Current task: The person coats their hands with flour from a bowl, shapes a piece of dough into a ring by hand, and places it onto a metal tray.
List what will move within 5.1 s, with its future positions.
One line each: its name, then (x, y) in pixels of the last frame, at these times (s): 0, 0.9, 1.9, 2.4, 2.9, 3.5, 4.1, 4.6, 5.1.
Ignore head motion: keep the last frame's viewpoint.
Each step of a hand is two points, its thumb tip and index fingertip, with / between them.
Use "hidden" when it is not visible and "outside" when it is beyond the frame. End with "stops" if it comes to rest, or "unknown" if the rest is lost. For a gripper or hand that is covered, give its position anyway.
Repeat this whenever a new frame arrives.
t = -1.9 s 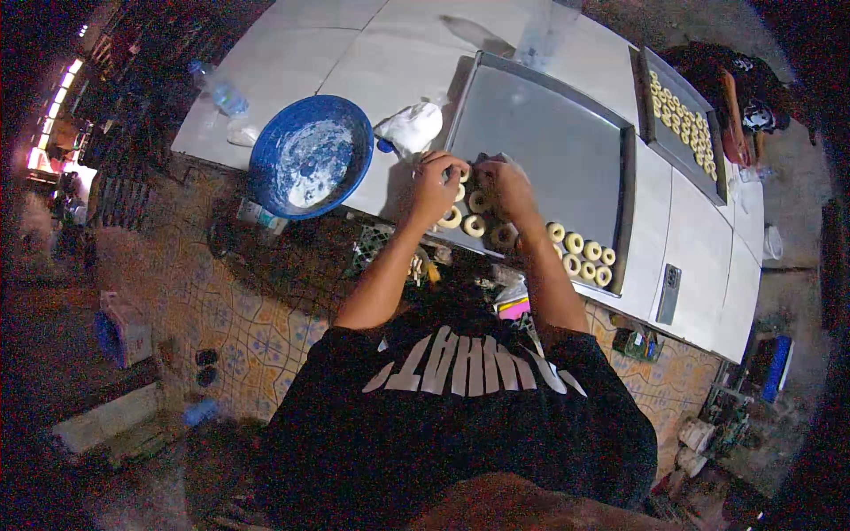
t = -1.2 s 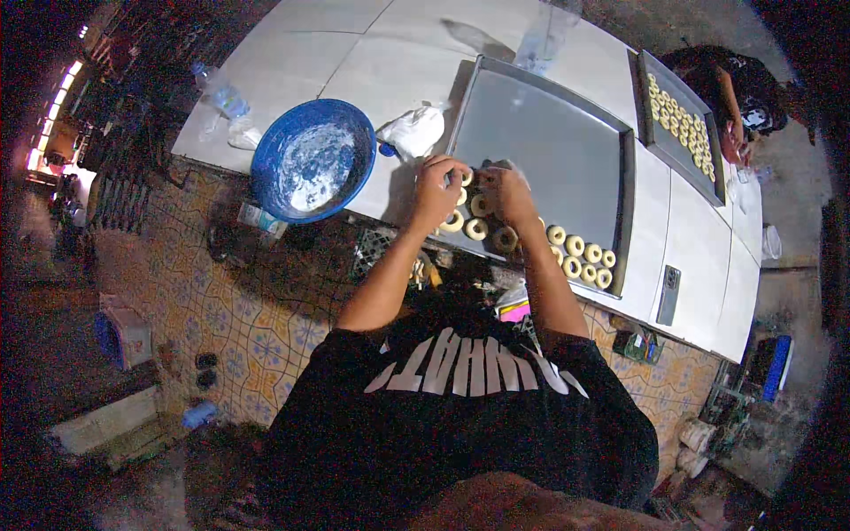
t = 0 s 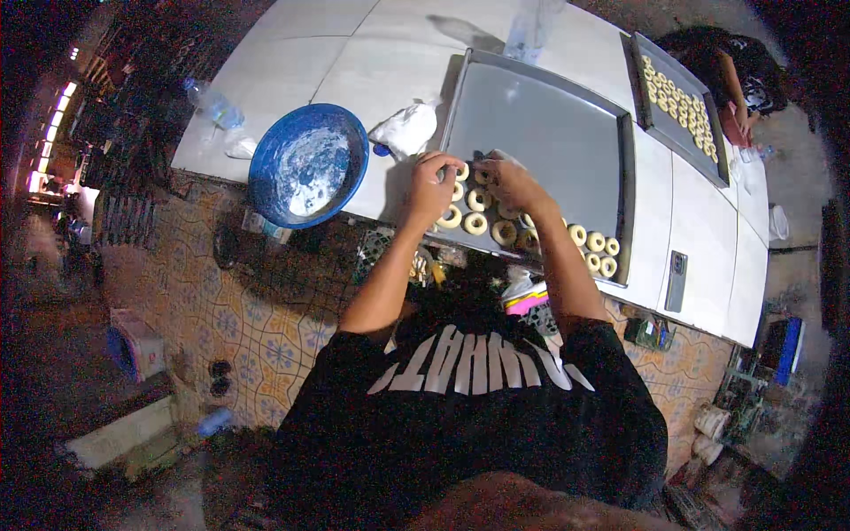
left hand: (455, 169)/(458, 166) (454, 167)/(457, 167) (532, 238)/(539, 226) (535, 239)/(541, 222) (533, 236)/(537, 220) stops
right hand: (485, 181)/(481, 171) (483, 179)/(485, 175) (570, 251)/(570, 224) (560, 244)/(553, 225) (550, 230)/(553, 220) (551, 225)/(558, 214) (551, 215)/(560, 203) (551, 222)/(551, 211) (554, 219)/(554, 204)

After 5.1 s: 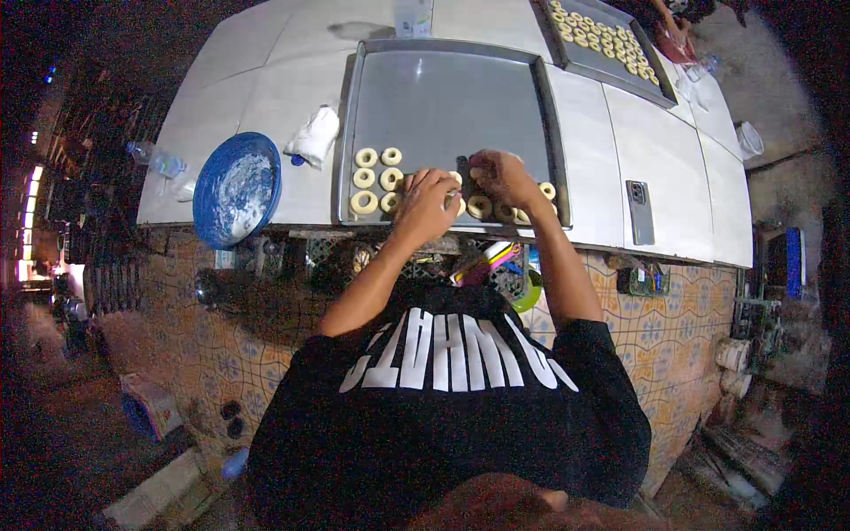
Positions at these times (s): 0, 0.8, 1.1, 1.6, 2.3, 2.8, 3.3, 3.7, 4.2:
dough ring: (478, 175) (472, 179) (474, 167) (481, 167) (466, 151) (446, 169) (407, 162) (342, 172) (286, 217)
left hand: (457, 199)/(455, 187) (452, 194)/(452, 180) (470, 181)/(464, 163) (472, 167)/(472, 160) (467, 167)/(458, 144) (444, 174)/(443, 165) (412, 172)/(408, 162) (339, 176)/(349, 163) (301, 227)/(294, 212)
right hand: (480, 179)/(477, 165) (474, 190)/(474, 176) (477, 177)/(473, 157) (484, 176)/(483, 158) (490, 169)/(482, 147) (456, 177)/(449, 161) (420, 165)/(410, 147) (358, 173)/(347, 154) (304, 209)/(298, 207)

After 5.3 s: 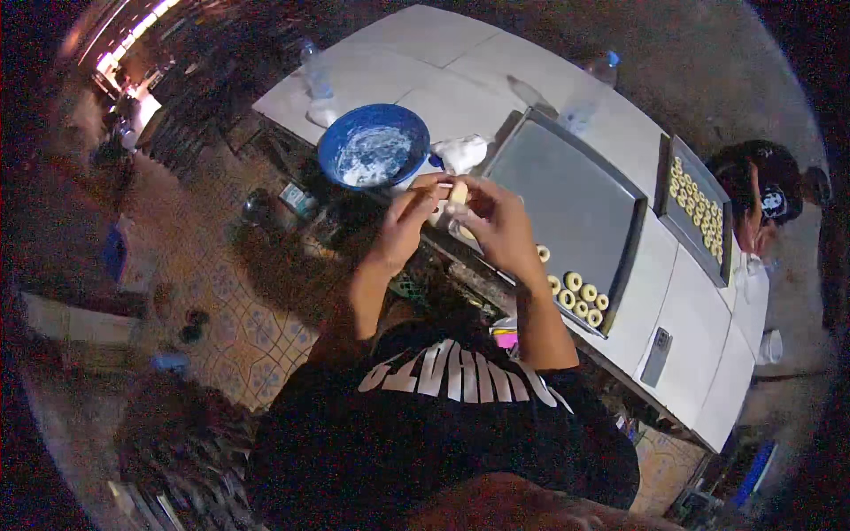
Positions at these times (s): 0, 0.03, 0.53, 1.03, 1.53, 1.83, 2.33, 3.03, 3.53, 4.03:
dough ring: (458, 195) (462, 195) (517, 202) (543, 220) (544, 221) (542, 222) (544, 218) (543, 222) (543, 219) (551, 241)
left hand: (430, 193)/(448, 186) (435, 192)/(452, 185) (489, 193)/(507, 200) (520, 207)/(533, 215) (521, 213)/(536, 217) (517, 209)/(534, 214) (520, 211)/(537, 219) (515, 210)/(531, 218) (519, 210)/(535, 217) (532, 222)/(545, 233)
right hand: (453, 221)/(455, 183) (455, 222)/(459, 184) (508, 215)/(513, 188) (531, 225)/(539, 201) (542, 228)/(546, 206) (538, 233)/(545, 204) (535, 234)/(543, 206) (538, 233)/(545, 203) (538, 233)/(546, 206) (539, 254)/(556, 227)

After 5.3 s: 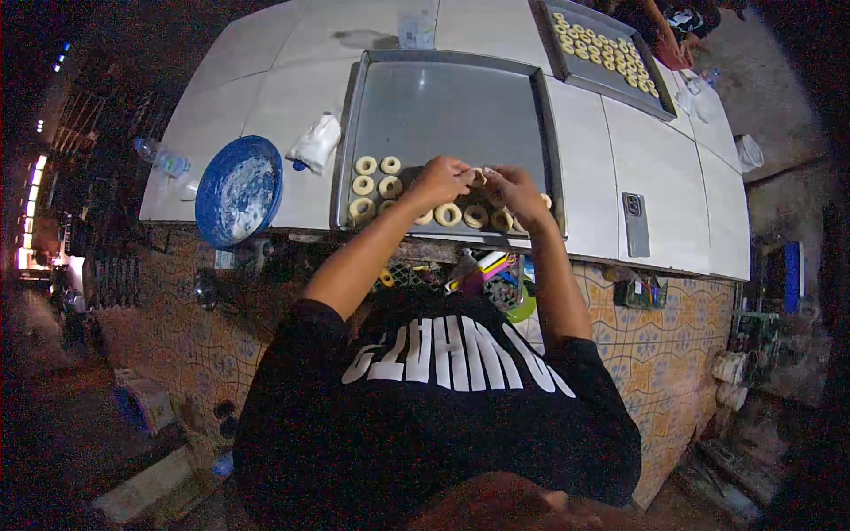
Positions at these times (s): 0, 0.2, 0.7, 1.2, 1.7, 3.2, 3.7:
dough ring: (478, 177) (478, 175) (475, 182) (472, 191) stops
left hand: (474, 175)/(470, 176) (478, 177)/(472, 173) (474, 185)/(476, 170) (470, 208)/(487, 186) (477, 204)/(482, 185) (456, 189)/(457, 180) (448, 186)/(450, 177)
right hand: (487, 174)/(483, 176) (488, 173)/(485, 172) (502, 176)/(503, 171) (512, 177)/(510, 171) (509, 178)/(509, 169) (491, 218)/(476, 181) (471, 210)/(467, 190)

